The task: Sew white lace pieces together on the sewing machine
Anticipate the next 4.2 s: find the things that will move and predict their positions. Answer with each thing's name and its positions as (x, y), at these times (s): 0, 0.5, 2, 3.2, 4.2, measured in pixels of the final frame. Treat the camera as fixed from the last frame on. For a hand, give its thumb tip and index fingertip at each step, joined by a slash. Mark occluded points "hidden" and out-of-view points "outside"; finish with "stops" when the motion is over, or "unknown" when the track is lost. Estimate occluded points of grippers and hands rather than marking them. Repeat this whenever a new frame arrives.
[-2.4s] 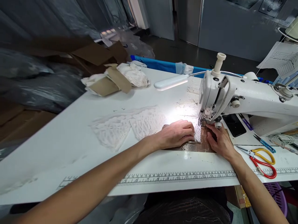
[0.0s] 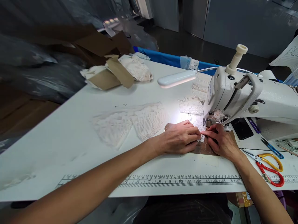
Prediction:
white lace piece: (196, 125) (196, 124) (198, 124) (195, 117) (193, 112)
left hand: (198, 140)/(199, 140) (201, 134)/(200, 137) (199, 140)/(199, 141) (199, 139)/(201, 127) (200, 131)/(199, 122)
right hand: (208, 138)/(198, 131) (213, 132)/(207, 128) (208, 137)/(199, 131) (212, 133)/(206, 128) (213, 133)/(209, 128)

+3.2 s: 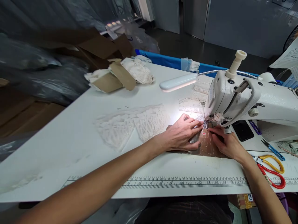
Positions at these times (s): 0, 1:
left hand: (200, 140)/(202, 129) (201, 133)/(200, 123)

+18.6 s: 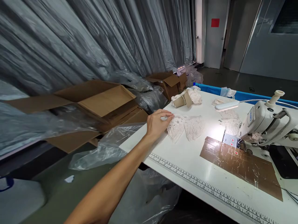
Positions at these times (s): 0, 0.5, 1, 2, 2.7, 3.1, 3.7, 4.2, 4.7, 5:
white lace piece: (185, 126) (184, 127) (195, 144) (240, 160) (222, 155) (223, 154) stops
left hand: (172, 116)/(173, 116) (174, 116)/(175, 116) (195, 139)/(201, 142) (230, 163)/(232, 159) (220, 149)/(221, 141) (222, 149)/(221, 141) stops

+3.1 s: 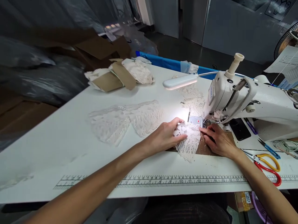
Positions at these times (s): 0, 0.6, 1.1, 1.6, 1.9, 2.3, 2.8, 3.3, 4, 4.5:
white lace piece: (189, 140) (189, 138) (189, 138) (189, 139) (189, 138) (191, 141) (192, 142) (195, 140) stops
left hand: (187, 135)/(185, 127) (187, 135)/(183, 125) (186, 135)/(185, 126) (187, 135)/(184, 128) (188, 135)/(184, 127) (191, 133)/(193, 130) (194, 138)/(197, 132) (199, 135)/(200, 128) stops
right hand: (204, 136)/(197, 129) (205, 137)/(198, 129) (206, 138)/(199, 131) (205, 145)/(196, 140) (205, 144)/(196, 141) (204, 145)/(195, 141) (203, 146)/(196, 141) (205, 144)/(198, 138) stops

